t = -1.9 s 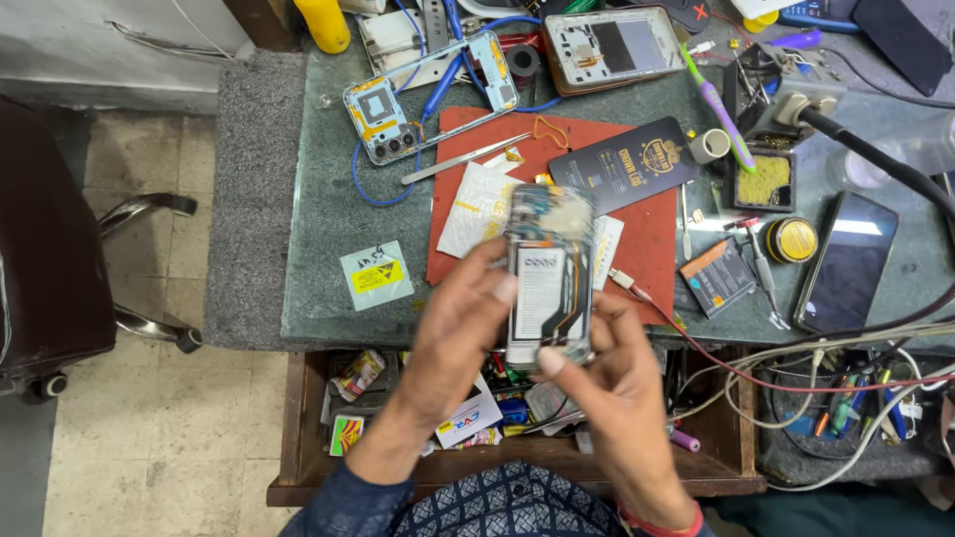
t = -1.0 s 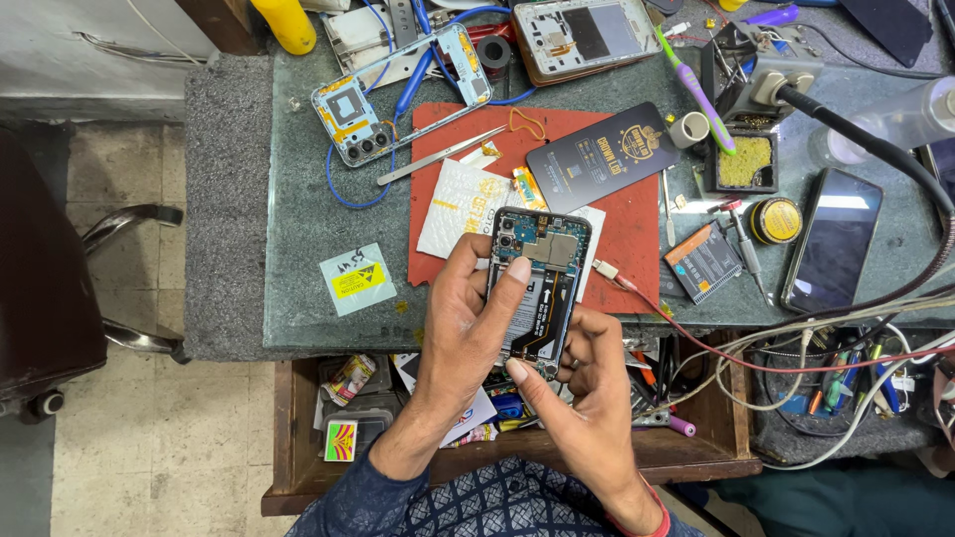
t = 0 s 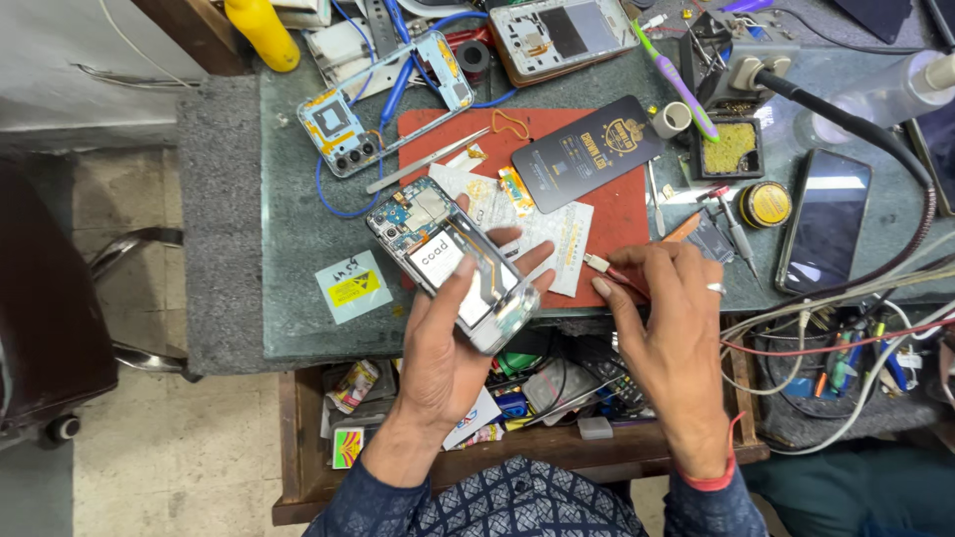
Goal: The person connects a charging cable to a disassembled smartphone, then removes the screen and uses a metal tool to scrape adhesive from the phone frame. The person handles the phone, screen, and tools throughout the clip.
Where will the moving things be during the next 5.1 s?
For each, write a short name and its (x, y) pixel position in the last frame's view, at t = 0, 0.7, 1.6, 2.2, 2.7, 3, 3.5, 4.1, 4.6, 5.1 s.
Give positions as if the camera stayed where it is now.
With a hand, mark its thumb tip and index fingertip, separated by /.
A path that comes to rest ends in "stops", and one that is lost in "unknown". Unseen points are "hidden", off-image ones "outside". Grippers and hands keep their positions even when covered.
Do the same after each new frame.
disassembled smartphone body: (452, 264) (442, 247) (438, 280) (436, 274) (494, 196) (488, 201) (482, 189) (490, 187) (496, 197) (492, 201)
red charging cable with white plug: (615, 274) (540, 303) (531, 324) (534, 290) (544, 265) (635, 259) (801, 249) (826, 226) (826, 234) (839, 234)
left hand: (459, 263)/(469, 204) (496, 279)/(437, 190) (493, 317)/(451, 225) (488, 302)/(470, 242) (479, 235)/(476, 188) (474, 234)/(475, 196) (468, 189)/(460, 152) (471, 187)/(451, 156) (471, 211)/(458, 178) (470, 217)/(458, 187)
right hand: (609, 289)/(621, 270) (540, 304)/(544, 292) (530, 342)/(537, 329) (499, 351)/(519, 305) (549, 235)/(538, 216) (536, 238)/(531, 219) (548, 233)/(535, 215) (567, 239)/(552, 220) (570, 246)/(556, 225) (563, 245)/(548, 228)

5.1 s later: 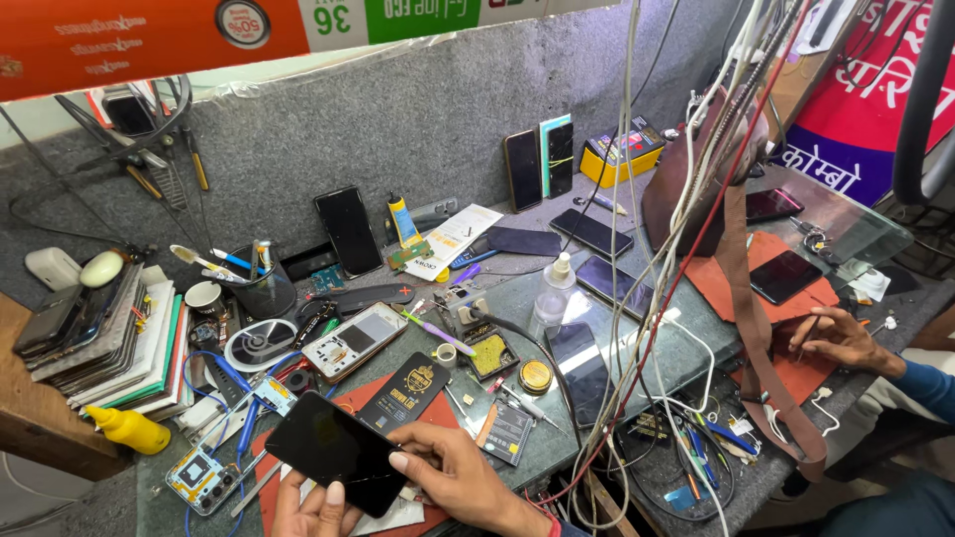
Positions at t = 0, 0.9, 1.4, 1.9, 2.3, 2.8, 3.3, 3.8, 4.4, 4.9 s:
disassembled smartphone body: (337, 453) (331, 455) (331, 460) (330, 487) (318, 496) (290, 514) (287, 516) (292, 515) (252, 513) (235, 518)
phone screen with green backing: (337, 453) (331, 455) (331, 460) (330, 487) (318, 496) (290, 514) (287, 516) (292, 515) (252, 513) (235, 518)
red charging cable with white plug: (648, 337) (639, 349) (538, 438) (434, 531) outside outside outside outside (386, 522) outside
left hand: (335, 481)/(320, 458) (331, 482)/(316, 463) (331, 501)/(316, 467) (317, 531)/(315, 494) outside/(303, 505) outside/(277, 521) outside/(271, 526) outside/(272, 524) outside/(239, 518) outside/(226, 519)
right hand: (395, 460)/(382, 452) (385, 461)/(371, 449) (388, 466)/(378, 453) (394, 497)/(384, 483) (390, 486)/(372, 486) (389, 484)/(357, 483) (377, 491)/(351, 490) (374, 506)/(358, 499) outside/(350, 520) outside

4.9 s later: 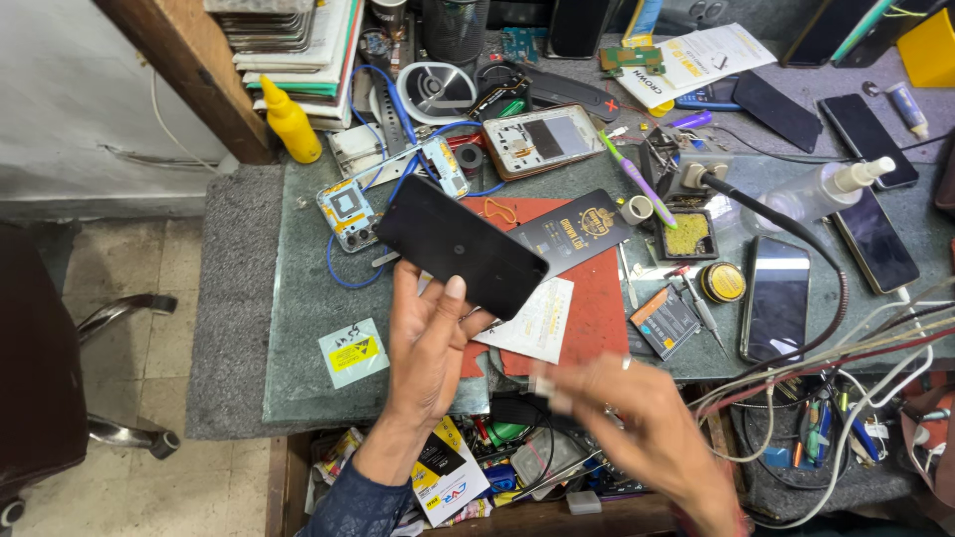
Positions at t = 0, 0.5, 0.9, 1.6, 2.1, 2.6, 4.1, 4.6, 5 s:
disassembled smartphone body: (461, 248) (443, 308) (480, 317) (482, 323) (440, 302) (443, 302) (528, 409) (506, 396) (507, 388)
red charging cable with white plug: (543, 386) (544, 451) stops
left hand: (455, 280)/(446, 244) (390, 267)/(473, 238) (436, 285)/(507, 285) (437, 291)/(513, 294) (377, 276)/(465, 260) (388, 278)/(460, 254) (455, 364)/(571, 393) (471, 386)/(535, 405) (492, 397)/(518, 341)
right hand: (568, 400)/(541, 363) (550, 364)/(545, 346) (500, 326)/(501, 293) (505, 324)/(517, 283) (507, 365)/(490, 342) (501, 366)/(491, 339) (550, 326)/(549, 302) (516, 393)/(528, 353) (520, 395)/(532, 362)

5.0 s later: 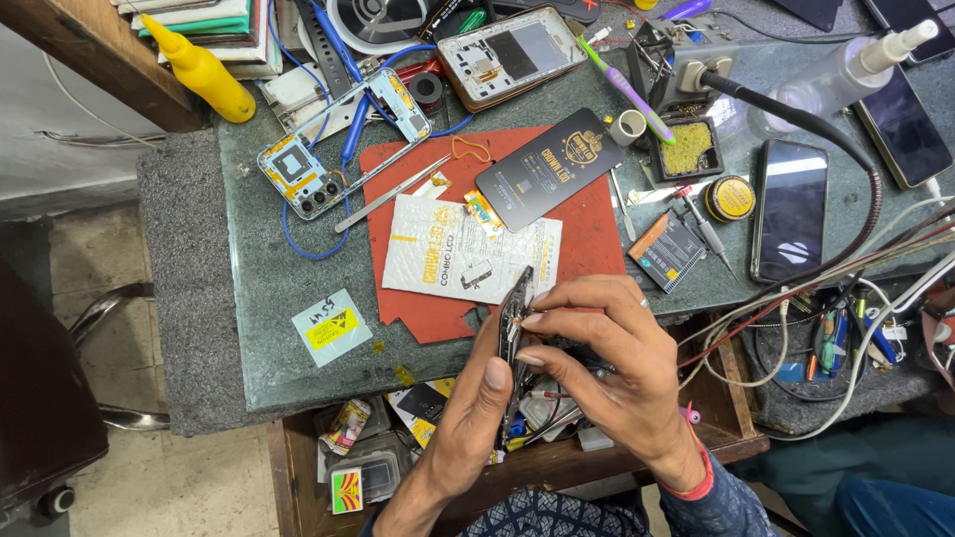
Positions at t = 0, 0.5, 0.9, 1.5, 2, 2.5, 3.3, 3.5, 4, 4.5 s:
disassembled smartphone body: (512, 351) (497, 284) (475, 285) (474, 283) (493, 278) (467, 268) (361, 287) (363, 291) (402, 300) (404, 278)
phone screen with green backing: hidden (503, 281) (481, 286) (480, 284) (493, 278) (467, 268) (361, 287) (363, 291) (402, 300) (404, 278)
small thin metal blade: (439, 179) (439, 179) (439, 179) (439, 179) (439, 179) (439, 179) (439, 179) (435, 190) (441, 177) (442, 229)
left hand: (496, 366)/(519, 296) (504, 326)/(502, 246) (492, 315)/(521, 264) (499, 301)/(509, 281) (514, 314)/(535, 259) (370, 253)/(416, 167) (249, 279)/(361, 203) (257, 275)/(387, 218) (315, 299)/(422, 215) (297, 279)/(389, 203)
right hand: (527, 356)/(536, 321) (660, 269)/(659, 249) (570, 301)/(583, 268) (573, 297)/(586, 270) (583, 294)/(579, 266) (553, 319)/(535, 305) (451, 185)/(440, 170) (441, 193)/(443, 176) (451, 184)/(457, 171) (461, 241)/(462, 218)

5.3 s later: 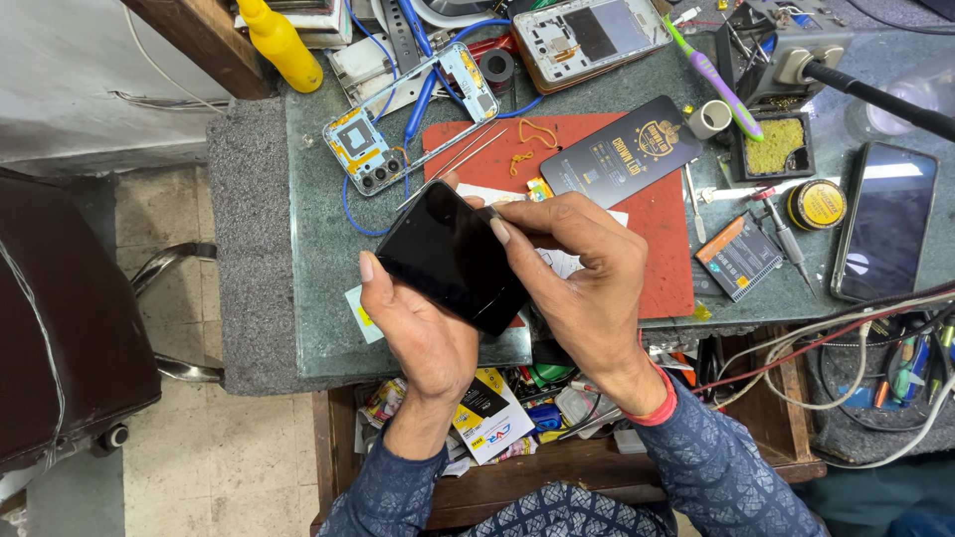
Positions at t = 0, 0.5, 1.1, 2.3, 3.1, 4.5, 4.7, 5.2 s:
disassembled smartphone body: (454, 260) (451, 268) (452, 269) (521, 253) (496, 277) (484, 239) (490, 239) (492, 236)
phone screen with green backing: (454, 260) (451, 268) (452, 269) (524, 258) (496, 286) (490, 255) (495, 256) (498, 249)
small thin metal blade: (486, 215) (491, 238) (490, 239) (589, 237) (534, 283) (515, 226) (518, 224) (524, 223)
left hand: (358, 255)/(443, 191) (373, 269)/(444, 201) (379, 274)/(449, 209) (441, 241)/(533, 198) (517, 292)/(473, 276) (455, 223)/(452, 205) (465, 224)/(456, 203) (475, 240)/(464, 211)
right hand: (504, 229)/(503, 209) (506, 251)/(505, 232) (508, 254)/(501, 237) (590, 246)/(600, 233) (558, 283)/(553, 271) (516, 247)/(534, 234) stops

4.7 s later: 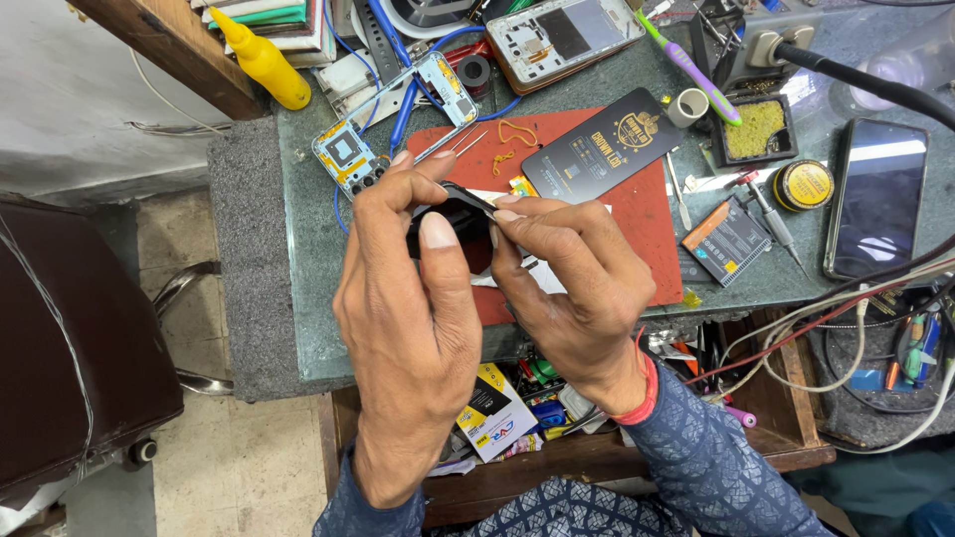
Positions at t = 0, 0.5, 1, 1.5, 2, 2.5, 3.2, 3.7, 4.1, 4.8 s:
disassembled smartphone body: (463, 227) (465, 224) (477, 236) (491, 234) (476, 249) (517, 248) (506, 223) (544, 245) (531, 242) (452, 243)
phone screen with green backing: (469, 242) (471, 236) (489, 260) (479, 277) (474, 295) (524, 352) (559, 356) (569, 374) (562, 380) (746, 261)
small thin metal blade: (489, 212) (494, 210) (506, 235) (522, 238) (622, 233) (642, 211) stops
left hand: (436, 213)/(430, 195) (447, 228)/(440, 203) (457, 249)/(444, 199) (506, 253)/(482, 234) (513, 299)/(449, 292) (535, 307)/(495, 251) (467, 234)/(499, 127) (512, 242)/(544, 162) (496, 239)/(533, 156) (419, 237)/(392, 173)
right hand: (496, 235)/(509, 219) (501, 236)/(507, 219) (541, 240)/(525, 222) (564, 241)/(534, 234) (638, 243)/(632, 218) (561, 331)/(547, 310) (569, 333)/(536, 299) (568, 342)/(542, 305) (572, 353)/(546, 323) (727, 284)/(756, 263)

